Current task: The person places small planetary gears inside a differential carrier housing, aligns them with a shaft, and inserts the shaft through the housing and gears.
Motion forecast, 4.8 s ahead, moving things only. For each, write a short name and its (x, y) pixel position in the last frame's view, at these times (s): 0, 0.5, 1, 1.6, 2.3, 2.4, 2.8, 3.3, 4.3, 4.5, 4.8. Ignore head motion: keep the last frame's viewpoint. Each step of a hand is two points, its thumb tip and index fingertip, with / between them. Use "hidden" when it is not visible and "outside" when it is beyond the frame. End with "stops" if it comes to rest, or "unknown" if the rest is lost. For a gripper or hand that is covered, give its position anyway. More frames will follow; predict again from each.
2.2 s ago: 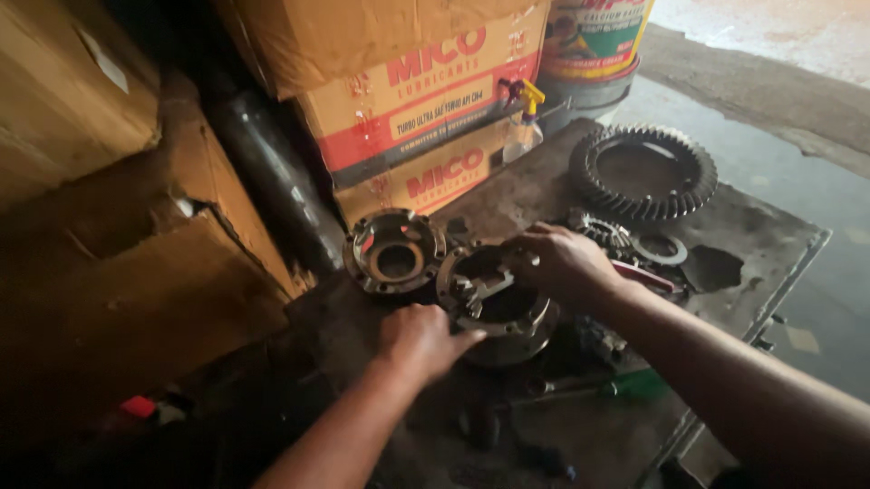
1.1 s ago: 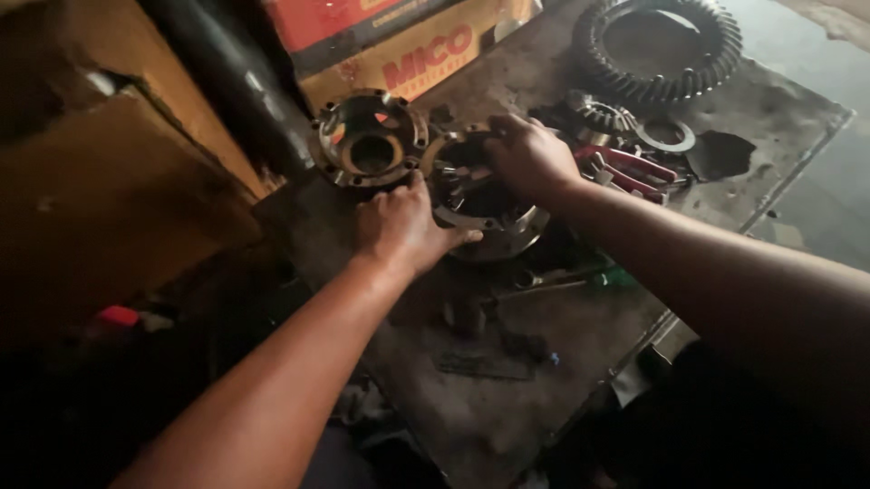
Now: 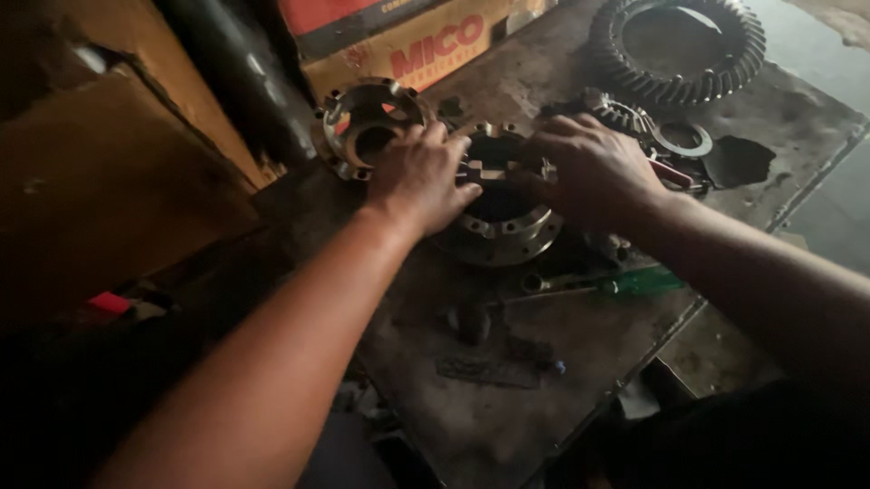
left hand: (479, 192)/(464, 137) (475, 192)/(462, 138) (469, 192)/(461, 134) (468, 182)/(458, 140) (470, 195)/(464, 141) (470, 192)/(463, 142) (470, 156)/(456, 141) (475, 182)/(458, 150) (468, 184)/(459, 133) (467, 180)/(458, 145) (467, 167)/(447, 138)
right hand: (509, 184)/(523, 154) (518, 175)/(530, 151) (550, 169)/(538, 146) (532, 201)/(538, 150) (533, 151)/(527, 140) (533, 156)/(523, 140) (529, 199)/(532, 153) (549, 166)/(543, 144) (535, 163)/(534, 152) (530, 180)/(529, 144) (530, 192)/(532, 147)

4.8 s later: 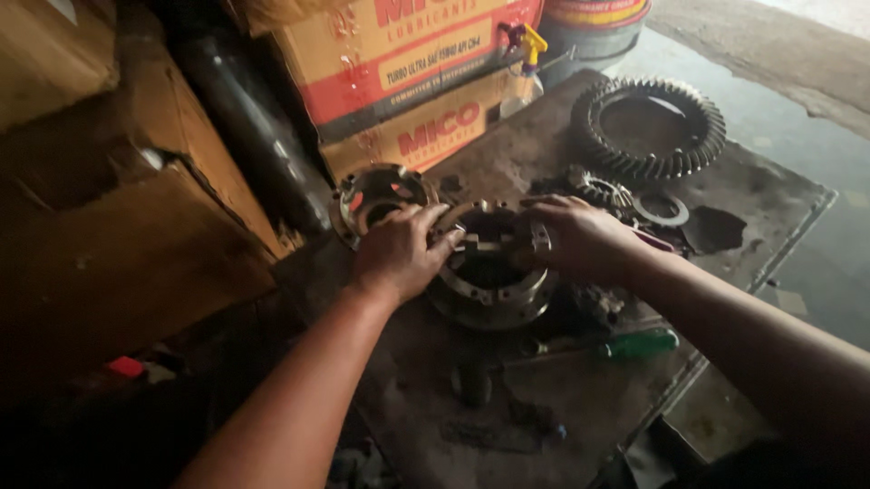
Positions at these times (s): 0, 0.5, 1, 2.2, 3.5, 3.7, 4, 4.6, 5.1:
left hand: (460, 235)/(441, 210) (458, 252)/(424, 217) (459, 287)/(424, 216) (450, 259)/(440, 228) (459, 258)/(441, 212) (461, 262)/(443, 219) (461, 261)/(443, 223) (490, 267)/(467, 199) (489, 280)/(469, 221)
right hand: (517, 255)/(517, 215) (525, 248)/(523, 217) (521, 241)/(518, 211) (530, 249)/(524, 221) (530, 253)/(499, 223) (522, 272)/(509, 217) (525, 267)/(519, 221) (489, 284)/(480, 225) (483, 294)/(481, 231)

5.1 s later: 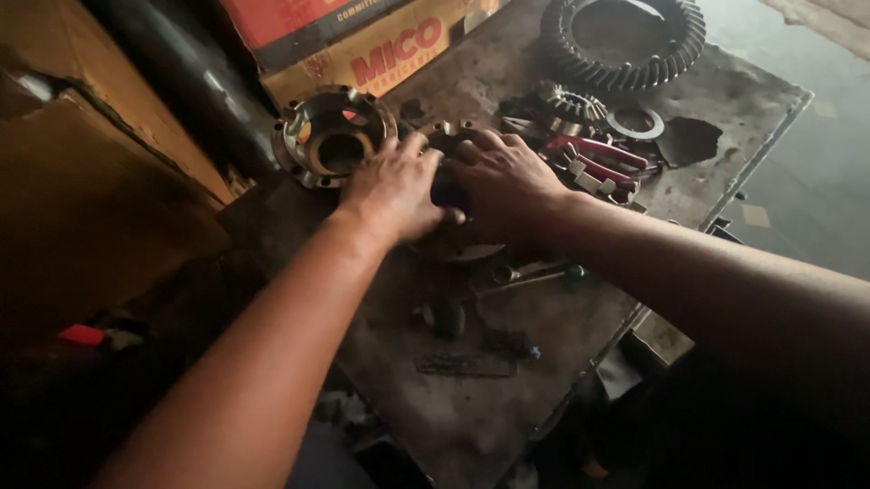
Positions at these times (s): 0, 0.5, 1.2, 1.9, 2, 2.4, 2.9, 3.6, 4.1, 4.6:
left hand: (457, 219)/(433, 156) (455, 206)/(437, 150) (434, 177)/(438, 160) (429, 170)/(439, 155) (429, 173)/(437, 157) (427, 174)/(436, 157) (436, 184)/(425, 124) (435, 187)/(414, 147) (434, 188)/(415, 142) (434, 184)/(415, 139)
right hand: (451, 234)/(446, 165) (452, 228)/(444, 171) (454, 181)/(451, 174) (450, 178)/(442, 155) (451, 178)/(443, 157) (449, 182)/(445, 160) (457, 182)/(449, 141) (501, 191)/(497, 140) (497, 192)/(497, 146) (505, 184)/(492, 126)

